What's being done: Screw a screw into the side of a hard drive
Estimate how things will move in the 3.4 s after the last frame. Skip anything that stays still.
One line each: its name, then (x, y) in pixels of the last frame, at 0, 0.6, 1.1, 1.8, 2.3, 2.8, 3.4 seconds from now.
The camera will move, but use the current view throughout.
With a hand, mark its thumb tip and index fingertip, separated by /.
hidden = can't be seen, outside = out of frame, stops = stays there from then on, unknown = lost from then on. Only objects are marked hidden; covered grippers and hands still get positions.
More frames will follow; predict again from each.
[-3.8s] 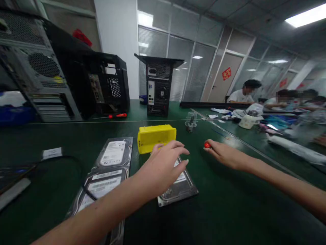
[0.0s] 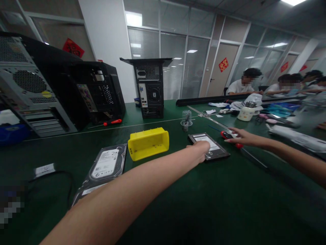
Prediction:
silver hard drive with QR-code label: (91, 192) (91, 192) (91, 192) (91, 192) (82, 235) (81, 237) (127, 218)
red and black screwdriver: (232, 140) (224, 139) (227, 141) stops
right hand: (228, 138)/(228, 135) (219, 140)/(221, 136) (223, 139)/(224, 136) outside/(127, 190) outside/(112, 192) outside/(109, 201) outside/(140, 195)

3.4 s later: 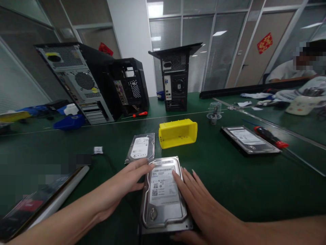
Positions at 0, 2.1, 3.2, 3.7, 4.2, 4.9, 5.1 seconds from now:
silver hard drive with QR-code label: (165, 193) (203, 184) (205, 187) stops
small screw: hidden hidden (211, 164) (213, 172) (214, 172) hidden hidden
left hand: (157, 163)/(159, 161) (171, 133)/(167, 118) (204, 159)/(208, 153) (201, 166)/(205, 152) (197, 163)/(203, 152) unknown

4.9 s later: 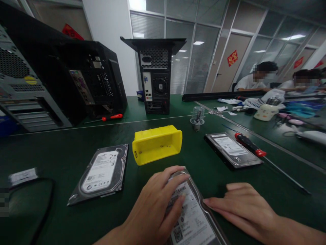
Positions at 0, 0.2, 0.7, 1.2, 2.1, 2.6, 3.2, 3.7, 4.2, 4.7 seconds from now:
silver hard drive with QR-code label: (191, 219) (191, 220) (191, 218) (191, 220) (198, 229) (196, 223) (195, 218) stops
red and black screwdriver: (251, 146) (251, 146) (251, 146) (251, 146) (267, 132) hidden (233, 122) (223, 126) (221, 124) (223, 126)
small screw: hidden hidden hidden (206, 204) hidden hidden (218, 212) (210, 211) (209, 210) (209, 215)
right hand: (229, 208)/(207, 202) (230, 209)/(208, 204) (234, 217)/(208, 206) (227, 207)/(207, 198) (273, 125)/(261, 131) unknown

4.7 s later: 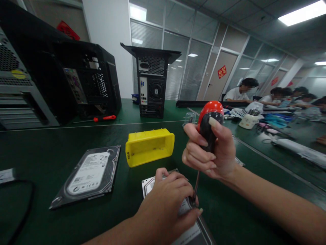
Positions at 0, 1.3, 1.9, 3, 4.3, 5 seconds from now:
red and black screwdriver: (209, 129) (225, 138) (228, 138) (227, 136) (232, 140) (236, 141)
small screw: (193, 201) (196, 196) (197, 195) (198, 197) stops
right hand: (209, 119)/(203, 145) (243, 135)/(198, 111) (251, 125)/(218, 115) (234, 132)/(228, 107) (245, 121)/(242, 114) (274, 116)/(245, 126)

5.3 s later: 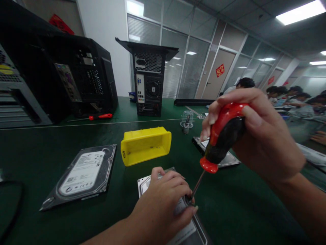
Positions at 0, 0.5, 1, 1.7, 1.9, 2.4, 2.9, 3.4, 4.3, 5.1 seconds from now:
red and black screwdriver: (223, 136) (221, 136) (230, 138) (232, 137) (228, 136) (235, 139) (236, 143) (230, 142) (228, 137) (228, 139)
left hand: (195, 211)/(194, 207) (195, 211)/(194, 204) (196, 212)/(195, 206) (195, 212)/(195, 207) (195, 211)/(194, 205) (196, 212)/(195, 206) (196, 211)/(195, 205) (199, 221)/(196, 209) stops
right hand: (248, 112)/(226, 102) (246, 113)/(222, 102) (256, 119)/(235, 111) (268, 100)/(236, 119) (259, 98)/(222, 107) (275, 104)/(235, 125) unknown

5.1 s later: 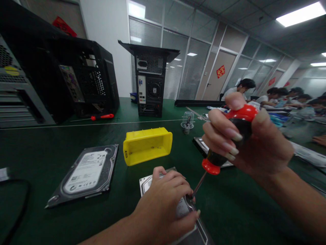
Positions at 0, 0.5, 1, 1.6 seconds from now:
right hand: (260, 115)/(237, 114) (259, 106)/(238, 119) (265, 103)/(241, 122) (275, 114)/(242, 120)

